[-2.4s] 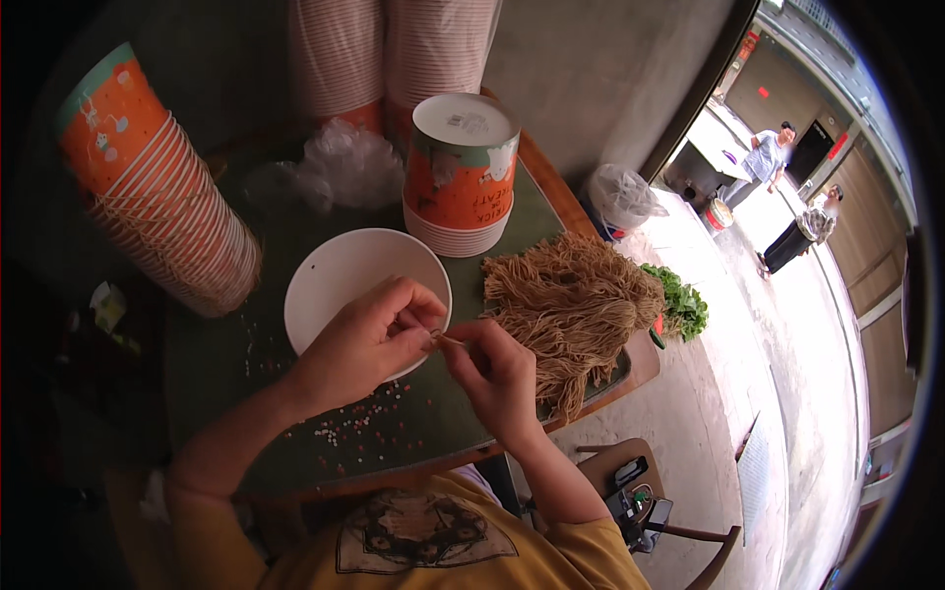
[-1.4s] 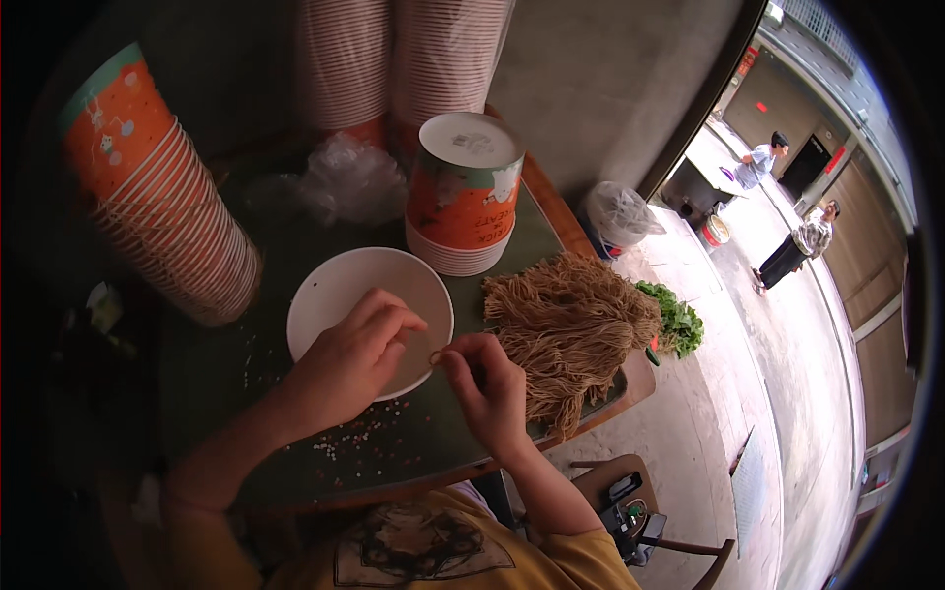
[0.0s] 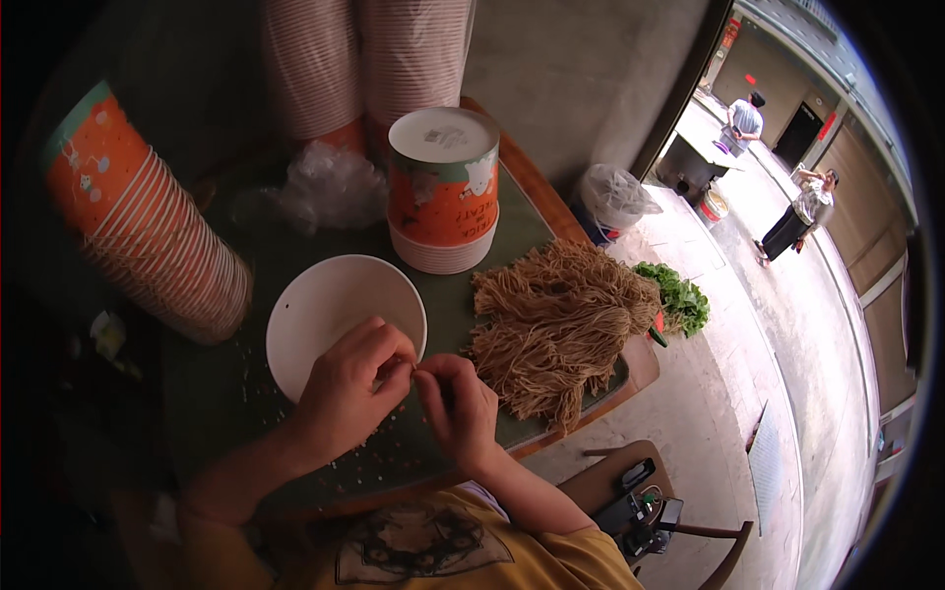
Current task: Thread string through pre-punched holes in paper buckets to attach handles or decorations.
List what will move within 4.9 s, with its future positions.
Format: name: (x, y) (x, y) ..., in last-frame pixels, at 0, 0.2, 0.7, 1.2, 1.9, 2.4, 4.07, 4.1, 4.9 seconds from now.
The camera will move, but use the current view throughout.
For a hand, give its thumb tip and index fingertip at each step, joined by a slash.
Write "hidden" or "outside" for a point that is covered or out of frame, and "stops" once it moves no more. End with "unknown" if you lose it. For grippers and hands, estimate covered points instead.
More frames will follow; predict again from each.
piece of jute string: (415, 370) (414, 363) (414, 365) (420, 358) (425, 357) (429, 356) (417, 369) stops
left hand: (401, 370)/(402, 361) (402, 368)/(408, 354) (404, 366)/(402, 357) (411, 357)/(410, 333) (417, 347)/(405, 326) (422, 344)/(410, 327) (401, 360)/(407, 361) stops
right hand: (417, 373)/(428, 365) (418, 370)/(427, 363) (418, 372)/(427, 363) (427, 362)/(433, 355) (430, 365)/(435, 354) (443, 354)/(441, 355) (428, 387)/(438, 368) stops

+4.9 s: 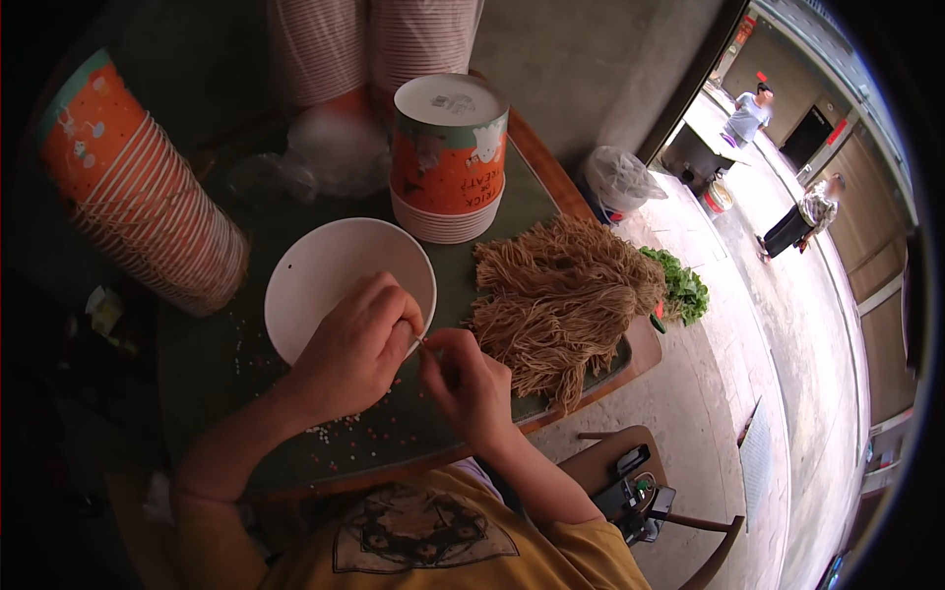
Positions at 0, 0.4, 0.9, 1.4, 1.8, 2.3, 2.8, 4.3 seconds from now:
orange paper bucket with white inside: (349, 288) (347, 283) (349, 276) (341, 273) (338, 274) (343, 257) (322, 260) (313, 293)
piece of jute string: (421, 341) (421, 349) (412, 353) (360, 421) (354, 430) (331, 424) (393, 394) (391, 305)
left hand: (401, 326)/(408, 327) (394, 330)/(403, 321) (393, 334)/(399, 323) (315, 358)/(318, 347) (350, 351)/(362, 359) (323, 305)/(337, 313) (396, 317)/(374, 269) (367, 400)/(360, 384)
right hand: (422, 357)/(434, 341) (426, 363)/(443, 356) (415, 373)/(416, 371) (360, 458)/(347, 454) (363, 468)/(356, 464) (345, 468)/(341, 457) (485, 457)/(467, 448) (391, 398)/(391, 390)

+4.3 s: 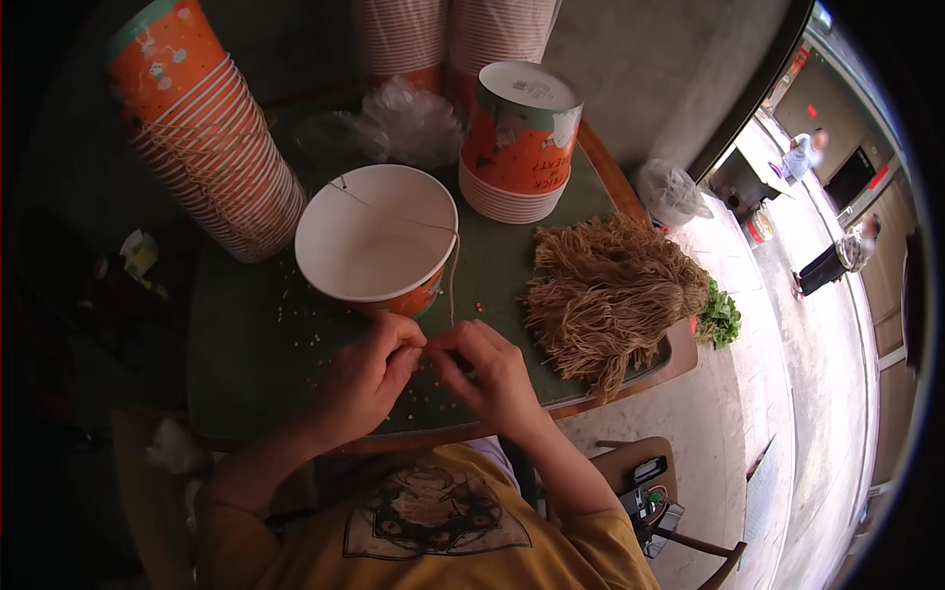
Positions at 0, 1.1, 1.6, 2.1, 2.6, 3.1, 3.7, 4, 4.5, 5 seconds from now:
piece of jute string: (453, 265) (455, 237) (454, 236) (450, 239) (447, 244) (445, 236) (447, 234) (446, 231) (438, 237) (440, 242)
left hand: (415, 357)/(411, 339) (383, 286)/(395, 263) (399, 281)/(416, 266) (412, 359)/(399, 348) (395, 331)/(385, 313) (398, 299)/(412, 272) (409, 277)/(412, 283) (402, 250)/(396, 251) (423, 273)/(434, 236) (433, 260)/(439, 261)
right hand: (438, 359)/(441, 350) (427, 306)/(443, 306) (433, 311)/(441, 310) (429, 362)/(432, 351) (421, 349)/(429, 336) (430, 302)/(436, 297) (424, 294)/(434, 286) (445, 285)/(457, 274) (428, 264)/(426, 264) (477, 268)/(462, 244)

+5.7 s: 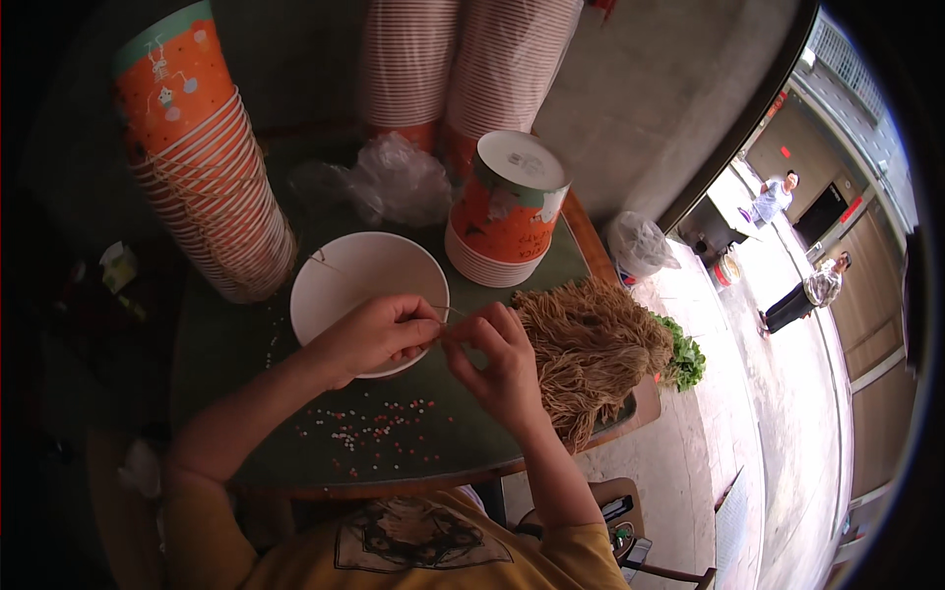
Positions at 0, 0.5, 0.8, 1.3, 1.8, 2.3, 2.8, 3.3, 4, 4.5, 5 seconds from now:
piece of jute string: (443, 313) (431, 340) (425, 331) (418, 332) (417, 339) (420, 338) (420, 338) (427, 333) (428, 334) (427, 346) (429, 352)
left hand: (437, 327)/(438, 337) (420, 333)/(433, 328) (413, 339)/(424, 322) (412, 349)/(427, 327) (403, 342)/(404, 332) (407, 343)/(408, 336) (407, 340)/(407, 333) (420, 334)/(419, 317) (422, 343)/(430, 324) (417, 339)/(420, 333) (417, 336)/(420, 332)
right hand: (451, 348)/(457, 336) (437, 353)/(437, 341) (440, 351)/(441, 335) (427, 344)/(438, 336) (424, 355)/(429, 347) (424, 359)/(430, 346) (422, 356)/(430, 344) (433, 336)/(436, 334) (438, 347)/(440, 340) (433, 365)/(440, 359) (427, 362)/(439, 348)

